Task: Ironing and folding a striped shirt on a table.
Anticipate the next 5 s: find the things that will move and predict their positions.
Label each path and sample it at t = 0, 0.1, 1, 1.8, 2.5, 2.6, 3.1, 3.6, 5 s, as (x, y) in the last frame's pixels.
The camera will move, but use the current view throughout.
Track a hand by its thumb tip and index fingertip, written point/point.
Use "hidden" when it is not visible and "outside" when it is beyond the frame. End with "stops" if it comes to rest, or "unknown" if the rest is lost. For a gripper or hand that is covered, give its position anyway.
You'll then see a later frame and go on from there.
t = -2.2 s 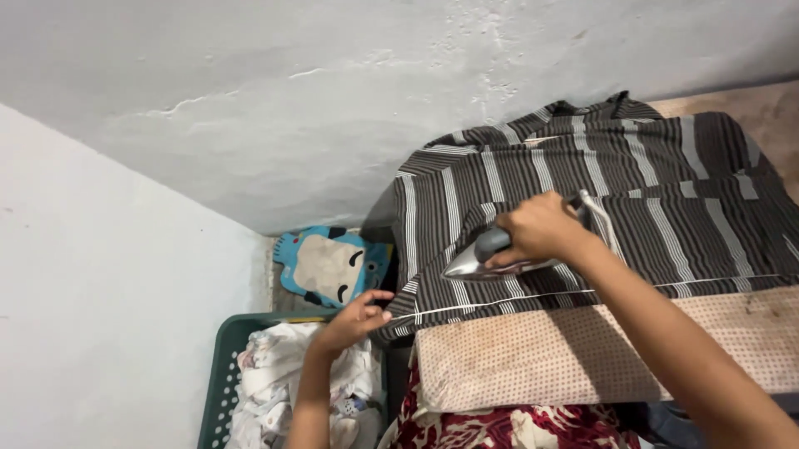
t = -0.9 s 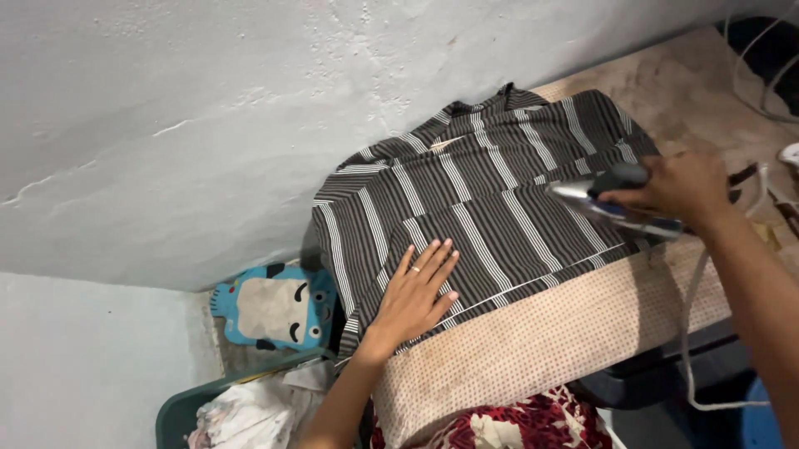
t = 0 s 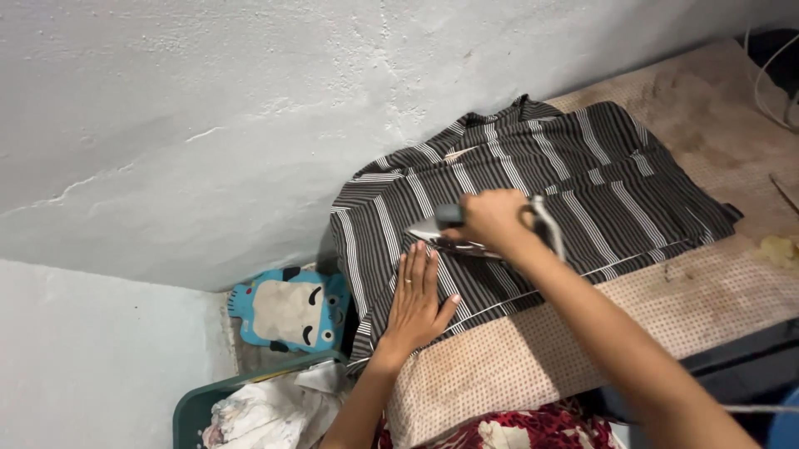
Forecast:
grey electric iron: (472, 232) (456, 227) (657, 216) (492, 262) (640, 217) (659, 208) (738, 105) (699, 54) (700, 64)
dark striped shirt: (518, 212) (518, 212) (518, 212) (518, 212) (518, 212) (518, 212) (518, 212) (518, 212) (518, 229)
left hand: (458, 295)/(430, 251) (453, 294)/(423, 251) (472, 295)/(461, 250) (417, 295)/(399, 248) (501, 270)/(495, 229) (513, 263)/(504, 222) (523, 250)/(515, 213) (525, 249)/(518, 211) (417, 338)/(454, 303)
right hand: (444, 238)/(471, 212) (431, 234)/(463, 213) (626, 217)/(671, 203) (464, 277)/(493, 243) (604, 214)/(644, 210) (618, 205)/(669, 196) (734, 91)/(774, 108) (703, 39)/(724, 61) (689, 261)/(668, 218)

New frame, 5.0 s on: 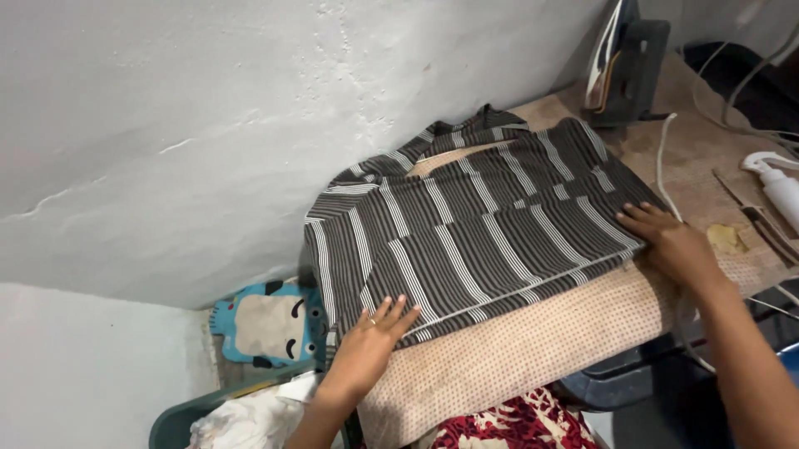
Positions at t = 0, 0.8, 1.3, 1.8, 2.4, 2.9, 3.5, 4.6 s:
dark striped shirt: (474, 231) (479, 263) (492, 268) (498, 264) (497, 261) (487, 256) (490, 236) (487, 236)
left hand: (382, 344)/(416, 307) (410, 230)/(412, 207) (418, 210)/(413, 208) (415, 196)/(411, 197) (418, 195)/(413, 194) (420, 198)/(416, 180) (347, 283)/(322, 264) (330, 308)/(325, 291)
right hand: (641, 253)/(618, 214) (616, 175)/(607, 160) (607, 144)/(616, 151) (635, 141)/(638, 148) (637, 155)/(646, 137) (691, 141)/(678, 130) (631, 217)/(671, 196) (665, 225)/(690, 225)

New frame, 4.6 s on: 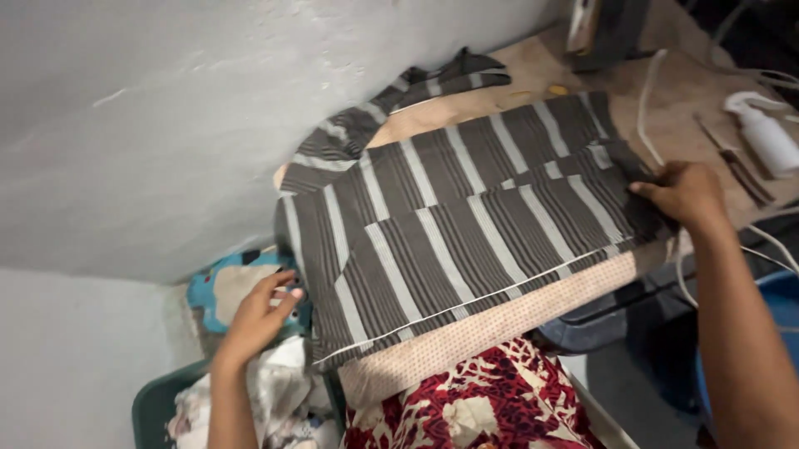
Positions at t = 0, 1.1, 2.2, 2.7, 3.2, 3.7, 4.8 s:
dark striped shirt: (462, 210) (458, 222) (472, 226) (466, 225) (466, 250) (437, 231) (442, 222)
left hand: (298, 292)/(293, 275) (383, 264)/(378, 250) (401, 275)/(373, 234) (412, 209)/(397, 173) (374, 193)/(366, 183) (320, 197)/(313, 191) (499, 235)/(495, 200)
right hand: (635, 190)/(659, 189) (632, 171)/(644, 166) (664, 197)/(684, 207) (636, 152)/(637, 148) (589, 152)/(591, 132) (539, 128)/(549, 105) (621, 83)/(647, 59)

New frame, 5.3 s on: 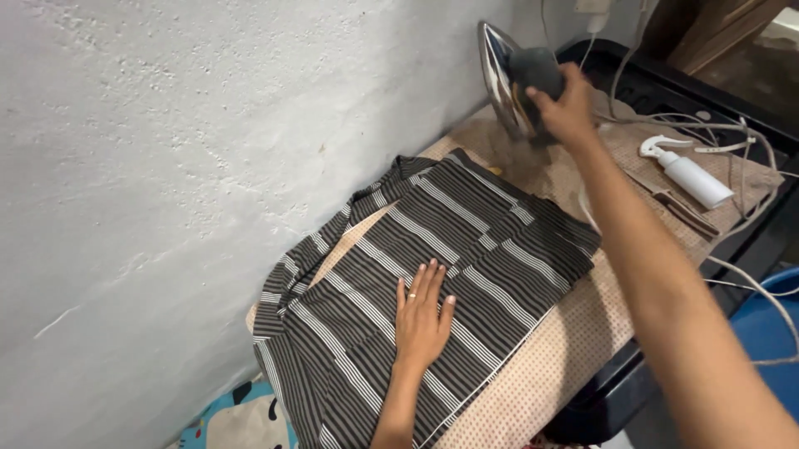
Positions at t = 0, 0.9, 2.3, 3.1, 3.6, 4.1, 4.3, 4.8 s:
grey electric iron: (522, 85) (546, 214) (457, 315) (522, 92) (498, 82) (492, 96) stops
dark striped shirt: (409, 297) (409, 297) (409, 297) (409, 297) (409, 297) (409, 297) (415, 308) (430, 321)
left hand: (452, 294)/(440, 265) (426, 326)/(403, 292) (356, 342)/(343, 304) (451, 277)/(437, 244) (454, 276)/(435, 240) (470, 366)/(456, 308) outside/(455, 375) outside/(421, 445)
right hand: (528, 90)/(550, 71) (518, 222)/(550, 197) (429, 327)/(454, 290) (517, 79)/(544, 89) (503, 75)/(529, 77) (526, 233)/(537, 206) (532, 237)/(560, 210) (559, 272)/(589, 260)

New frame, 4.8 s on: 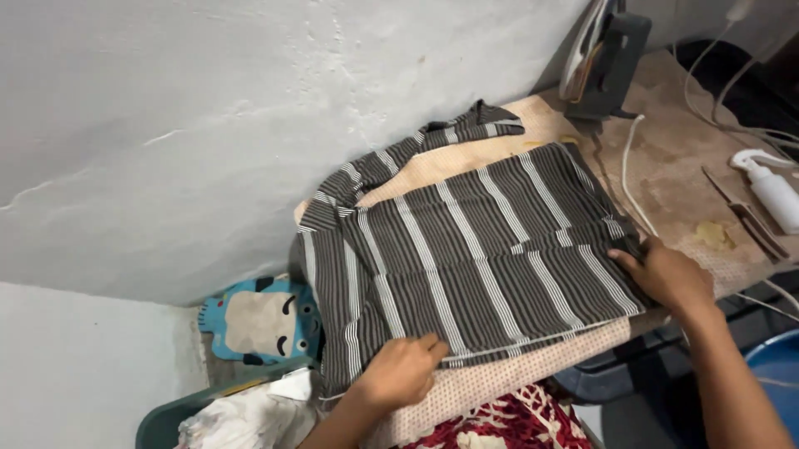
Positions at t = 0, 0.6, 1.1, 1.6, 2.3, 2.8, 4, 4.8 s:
grey electric iron: (604, 60) (604, 60) (604, 60) (624, 65) (583, 228) (593, 182) (449, 223) (574, 219)
dark striped shirt: (472, 259) (483, 284) (494, 284) (501, 263) (499, 271) stops
left hand: (427, 371)/(436, 351) (416, 261)/(415, 240) (390, 217)/(386, 216) (397, 215)/(388, 215) (392, 216)/(387, 205) (390, 216)/(384, 198) (396, 201)/(386, 169) (457, 239)/(450, 205)
right hand: (613, 253)/(645, 253) (593, 202)/(597, 196) (575, 176)/(578, 167) (622, 89)/(667, 64) (564, 250)/(578, 212) (567, 181)/(599, 142) (423, 227)/(457, 208) (545, 232)/(574, 205)

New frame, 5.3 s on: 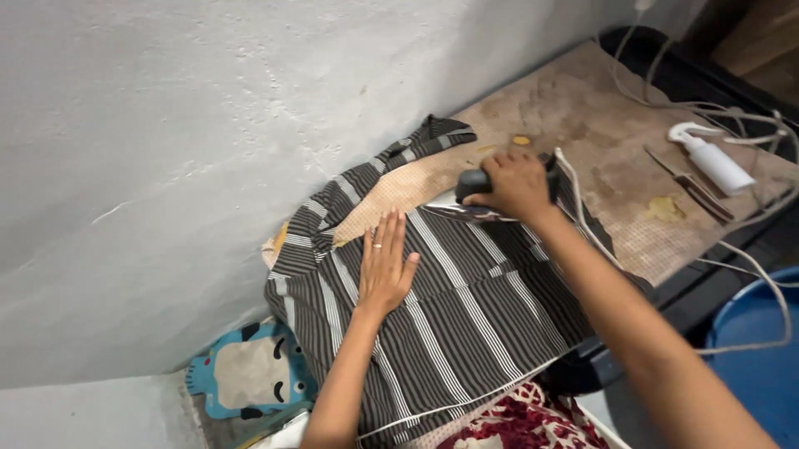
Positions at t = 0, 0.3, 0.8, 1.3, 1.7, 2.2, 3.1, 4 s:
grey electric iron: (489, 195) (507, 185) (507, 185) (507, 185) (507, 185) (485, 197) (411, 269) (343, 293)
dark striped shirt: (449, 289) (457, 287) (469, 273) (462, 273) (456, 275) (462, 297) (437, 303) (440, 306)
left hand: (413, 253)/(396, 215) (465, 266)/(468, 224) (504, 276)/(510, 234) (501, 272)/(507, 232) (489, 271)/(495, 236) (337, 306)/(293, 282) (235, 347)/(243, 340) (241, 319)/(211, 314)
right hand: (461, 205)/(479, 168) (559, 249)/(574, 234) (645, 192)/(654, 184) (587, 218)/(597, 217) (612, 178)/(625, 181) (459, 206)/(488, 171) (370, 297)/(396, 258) (310, 309)/(335, 277)

